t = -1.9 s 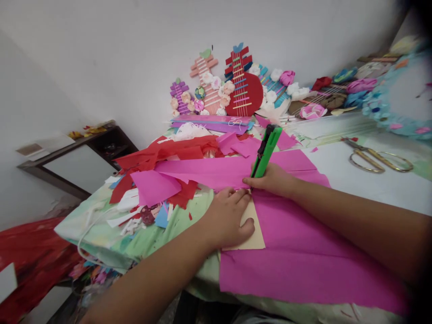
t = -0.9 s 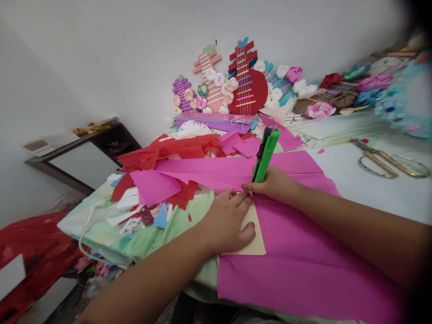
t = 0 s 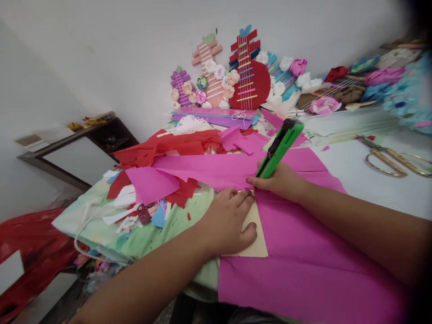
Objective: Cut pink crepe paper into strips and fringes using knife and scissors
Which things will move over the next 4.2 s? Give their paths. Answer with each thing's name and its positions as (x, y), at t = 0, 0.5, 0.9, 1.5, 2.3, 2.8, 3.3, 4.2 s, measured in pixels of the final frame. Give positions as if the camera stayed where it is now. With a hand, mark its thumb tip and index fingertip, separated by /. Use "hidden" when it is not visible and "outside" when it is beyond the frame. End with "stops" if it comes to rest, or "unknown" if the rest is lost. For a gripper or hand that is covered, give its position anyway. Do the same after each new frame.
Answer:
green utility knife: (279, 150) (279, 152) (274, 153) (273, 155) (280, 149) (270, 155) (276, 153) (279, 154)
pale yellow card: (255, 239) (248, 240) (243, 243) (243, 243) (236, 263) (203, 247) (193, 202) (193, 202)
left hand: (255, 225)/(255, 197) (260, 225)/(251, 200) (257, 226)/(251, 196) (256, 226)/(251, 194) (238, 208)/(227, 200) (211, 210)/(203, 214) (257, 221)/(246, 204) (259, 229)/(256, 206)

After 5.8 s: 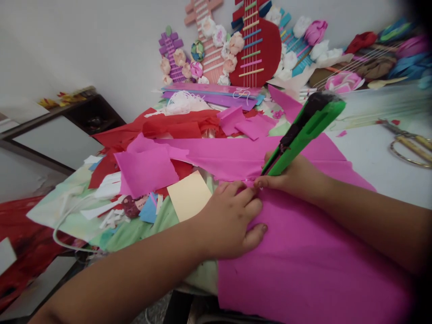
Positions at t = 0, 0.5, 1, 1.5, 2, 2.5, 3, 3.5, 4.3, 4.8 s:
green utility knife: (300, 135) (301, 134) (297, 139) (310, 130) (296, 140) (303, 138) (304, 141) (306, 145) (311, 120) (319, 146)
right hand: (256, 180)/(271, 177) (255, 184)/(269, 180) (253, 189)/(272, 184) (257, 182)/(274, 176) (255, 191)/(270, 185) (256, 189)/(270, 182) (263, 198)/(274, 186) (257, 200)/(273, 188) (259, 168)/(277, 179) (261, 191)/(277, 193)

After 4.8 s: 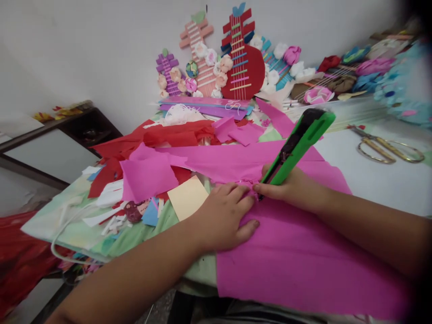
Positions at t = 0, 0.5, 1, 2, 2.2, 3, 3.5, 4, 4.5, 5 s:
green utility knife: (295, 148) (295, 153) (295, 147) (297, 147) (301, 141) (299, 145) (295, 144) (300, 146) (298, 141) (301, 148)
right hand: (252, 189)/(266, 191) (250, 195)/(268, 192) (252, 196)/(266, 194) (250, 195)/(263, 194) (252, 193)/(266, 193) (251, 199)/(263, 197) (254, 201)/(269, 197) (252, 202)/(266, 198) (256, 206)/(271, 199) (255, 211)/(264, 203)

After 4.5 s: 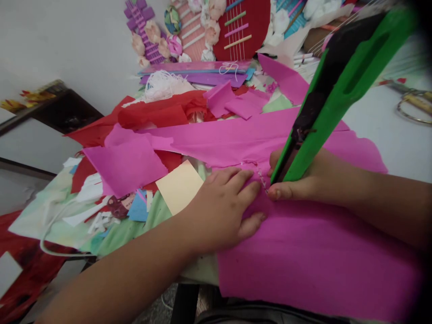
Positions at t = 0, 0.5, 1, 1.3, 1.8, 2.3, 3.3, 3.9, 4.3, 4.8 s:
green utility knife: (334, 95) (336, 107) (345, 88) (328, 107) (334, 110) (335, 89) (352, 132) (347, 131) (349, 126) (364, 120)
left hand: (263, 215)/(259, 185) (263, 215)/(261, 185) (262, 215)/(259, 185) (262, 215)/(261, 184) (263, 214)/(262, 185) (263, 215)/(259, 184) (277, 228)/(263, 182) (273, 229)/(263, 184) stops
right hand: (264, 196)/(283, 184) (262, 201)/(272, 189) (263, 188)/(284, 181) (267, 201)/(284, 190) (265, 205)/(275, 194) (264, 173)/(279, 173) (272, 201)/(286, 197) (272, 203)/(277, 196) (269, 202)/(277, 193) (276, 201)/(283, 195)

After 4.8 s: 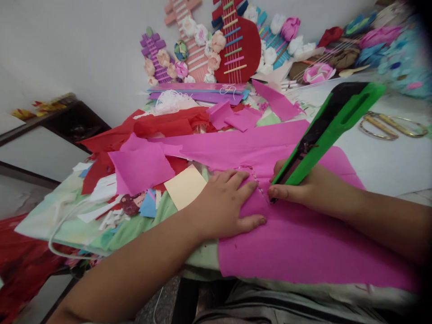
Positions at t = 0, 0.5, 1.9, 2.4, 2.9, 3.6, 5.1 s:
green utility knife: (322, 134) (323, 142) (319, 140) (324, 140) (326, 140) (333, 140) (314, 134)
right hand: (267, 194)/(273, 191) (265, 202)/(272, 197) (268, 211)/(282, 203) (267, 213)/(278, 203) (276, 220)/(287, 208) (269, 216)/(282, 205) (274, 197)/(278, 193)

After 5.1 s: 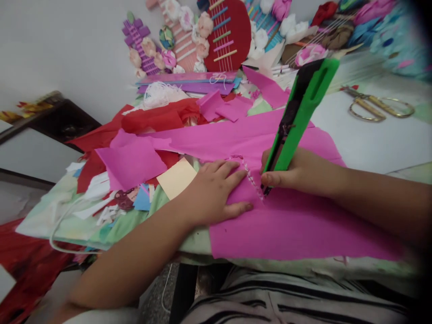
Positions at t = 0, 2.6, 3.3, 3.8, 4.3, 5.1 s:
gold-handled scissors: (373, 104) (373, 104) (372, 103) (396, 80) outside (349, 107)
left hand: (251, 206)/(246, 172) (266, 252)/(261, 254) (264, 255)/(267, 240) (261, 264)/(267, 253) (267, 262)/(273, 249) (264, 263)/(267, 253)
right hand: (258, 182)/(265, 179) (393, 122)/(381, 110) (361, 104)/(400, 110) unknown

